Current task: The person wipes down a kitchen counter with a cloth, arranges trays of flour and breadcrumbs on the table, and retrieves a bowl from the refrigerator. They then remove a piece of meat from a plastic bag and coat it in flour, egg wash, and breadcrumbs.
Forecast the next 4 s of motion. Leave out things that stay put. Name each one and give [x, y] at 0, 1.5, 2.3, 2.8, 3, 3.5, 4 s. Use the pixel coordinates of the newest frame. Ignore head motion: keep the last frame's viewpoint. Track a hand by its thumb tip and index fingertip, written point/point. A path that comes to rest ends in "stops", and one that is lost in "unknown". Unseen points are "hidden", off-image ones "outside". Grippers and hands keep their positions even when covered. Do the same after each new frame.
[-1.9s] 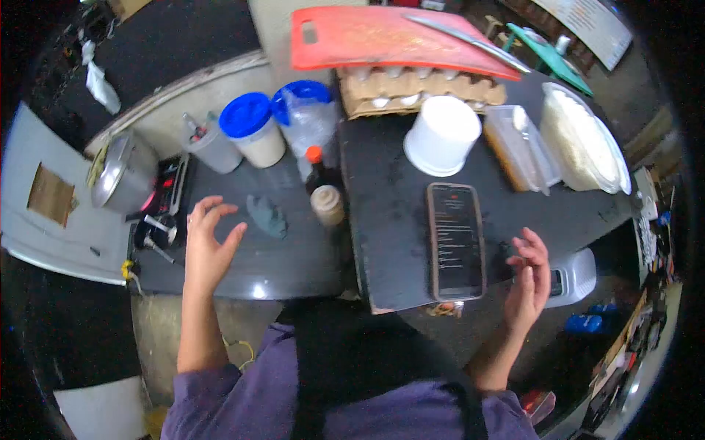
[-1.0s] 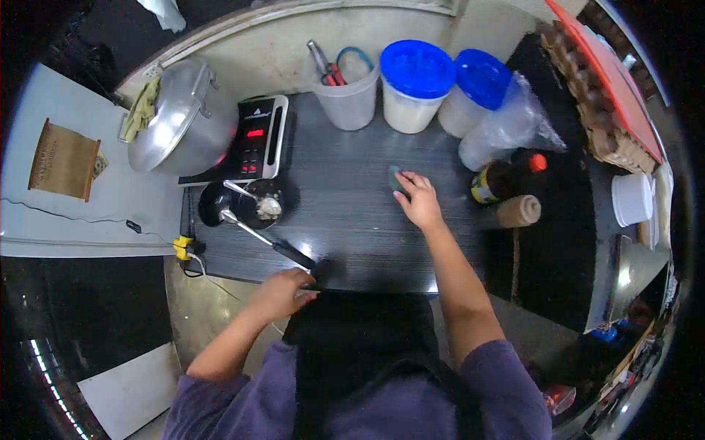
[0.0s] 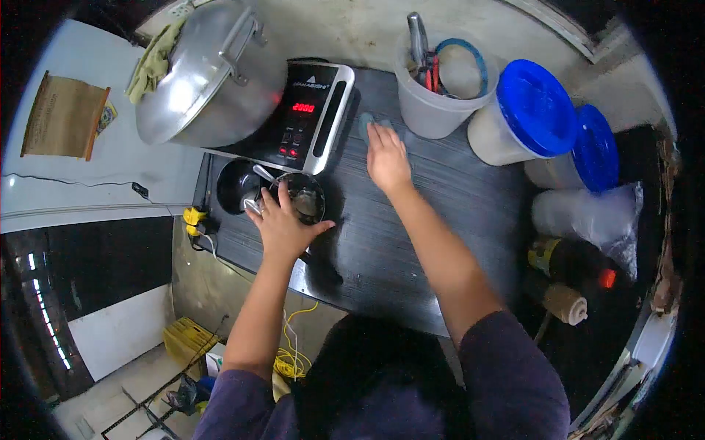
gray-green cloth: [372, 125] [328, 181] [390, 230] [502, 279] [502, 282] [505, 282] [496, 278]
small black bowl with a spoon and white residue: [298, 199] [246, 213] [288, 194] [426, 222] [491, 225] [526, 202] [521, 204]
left hand: [328, 225]/[278, 181] [265, 247]/[211, 185] [300, 236]/[274, 159] [431, 261]/[443, 192] [495, 266]/[518, 204] [538, 236]/[535, 189] [314, 225]/[307, 208]
right hand: [372, 148]/[372, 125] [320, 205]/[312, 188] [365, 236]/[353, 223] [507, 296]/[512, 279] [499, 299]/[508, 283] [499, 300]/[507, 280] [500, 293]/[510, 275]

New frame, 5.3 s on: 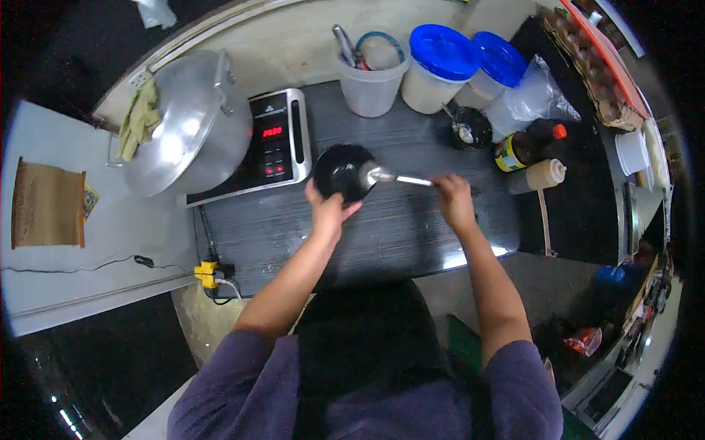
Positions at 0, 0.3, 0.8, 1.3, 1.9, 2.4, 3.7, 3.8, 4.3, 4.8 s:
gray-green cloth: hidden [480, 200] [480, 200] [461, 225] [425, 240] [456, 211] [276, 251] [259, 273] [321, 194] [228, 260]
empty glossy black bowl: [344, 174] [391, 139] [408, 123] stops
steel ladle with a black handle: [416, 180] [451, 155] [462, 147] stops
left hand: [341, 197]/[315, 176] [389, 155]/[368, 137] [405, 133]/[386, 127] [328, 215]/[329, 206] [294, 281]/[299, 274] [306, 321]/[311, 317] [234, 318]/[238, 315] [232, 317]/[236, 314] [204, 307]/[192, 299] [206, 291]/[193, 285]
right hand: [441, 190]/[433, 180] [473, 167]/[469, 156] [477, 190]/[479, 178] [462, 238]/[460, 226] [419, 254]/[417, 236] [456, 216]/[452, 198] [301, 257]/[290, 248] [283, 283]/[271, 276] [360, 193]/[356, 178] [263, 261]/[250, 254]

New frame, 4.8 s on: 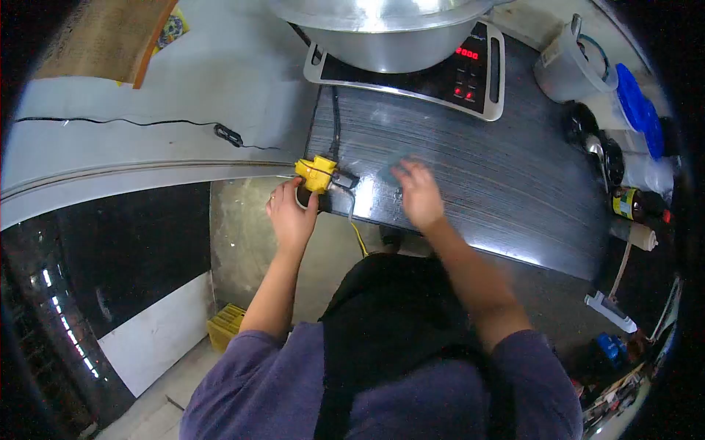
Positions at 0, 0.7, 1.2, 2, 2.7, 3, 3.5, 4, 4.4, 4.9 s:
gray-green cloth: [399, 169] [462, 125] [395, 106] [317, 135] [395, 181] [406, 140] [404, 175] [436, 197] [460, 215] [486, 236]
yellow power socket block with plugs: [316, 173] [317, 171] [313, 170] [299, 166] stops
left hand: [313, 196]/[298, 182] [322, 193]/[303, 180] [320, 191]/[307, 181] [297, 186]/[289, 175] [296, 182]/[289, 173] [295, 182]/[289, 172] [292, 184]/[286, 174] [293, 183]/[287, 172] [297, 185]/[290, 176] [306, 189]/[291, 176]
right hand: [410, 185]/[398, 170] [465, 145]/[474, 123] [404, 126]/[405, 102] [338, 142]/[322, 132] [411, 182]/[398, 173] [414, 153]/[403, 136] [414, 169]/[402, 161] [323, 200]/[314, 190] [371, 231]/[362, 229] [496, 227]/[487, 224]

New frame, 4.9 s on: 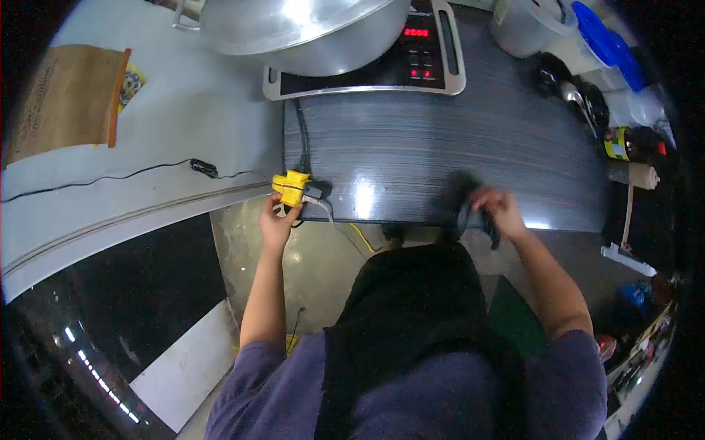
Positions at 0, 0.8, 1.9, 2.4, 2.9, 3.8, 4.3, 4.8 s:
gray-green cloth: [476, 218] hidden [571, 320] [600, 308] [618, 283] [587, 294] [632, 283] [642, 274]
left hand: [299, 206]/[283, 197] [410, 213]/[416, 202] unknown
right hand: [485, 207]/[475, 206] [500, 262]/[497, 257] [572, 327]/[575, 323] [601, 306]/[603, 305] [623, 289]/[628, 279] [629, 291]/[635, 279] unknown

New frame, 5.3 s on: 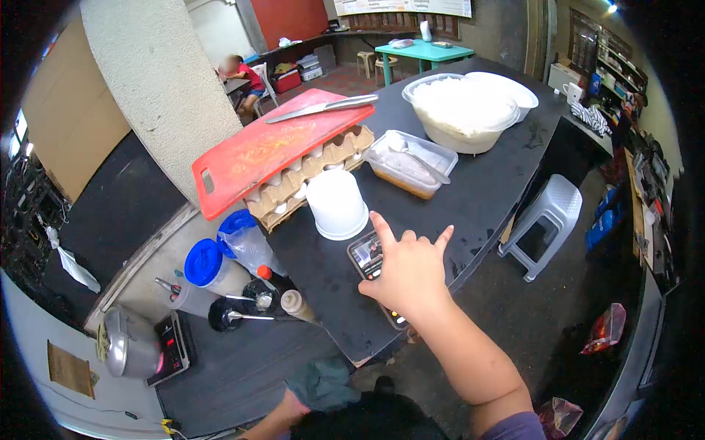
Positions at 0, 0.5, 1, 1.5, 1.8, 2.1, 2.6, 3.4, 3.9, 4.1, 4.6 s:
gray-green cloth: [323, 385] [285, 373] [269, 381] [266, 377] [234, 393] [197, 414] [172, 399] [226, 373] [199, 413] [189, 410] [229, 400]
left hand: [330, 382]/[339, 376] [278, 359]/[293, 351] [238, 377]/[250, 363] [292, 381]/[274, 365] [250, 396]/[235, 383] [205, 412]/[190, 404] [173, 392]/[162, 390] [238, 371]/[221, 363] [205, 417]/[192, 407] [194, 408]/[182, 400] unknown
right hand: [371, 284]/[384, 215] [364, 412]/[350, 392] [304, 414]/[297, 406] [297, 418]/[293, 407] [274, 426]/[271, 415] [255, 428]/[253, 419] [257, 432]/[257, 423] [276, 426]/[276, 416] [285, 423]/[283, 412] [279, 430]/[277, 420] [301, 430]/[301, 417]

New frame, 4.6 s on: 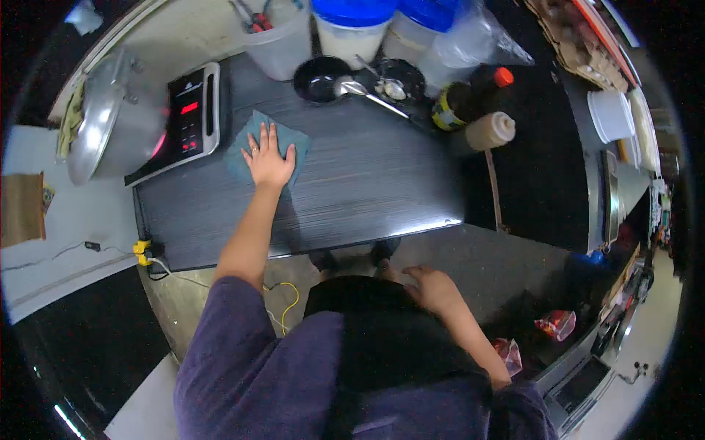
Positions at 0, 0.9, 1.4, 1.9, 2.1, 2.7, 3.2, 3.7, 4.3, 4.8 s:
gray-green cloth: [277, 216] [452, 200] [380, 227] [235, 250] [203, 257] [194, 296] [456, 306] [497, 291] [458, 277] [463, 277]
right hand: [407, 288]/[407, 268] [466, 280]/[465, 269] [446, 272]/[445, 260] [397, 276]/[397, 262] [387, 282]/[388, 269] [422, 309]/[428, 298] [484, 302]/[476, 288] [497, 309]/[503, 295] [488, 276]/[477, 263] [471, 286]/[479, 266]

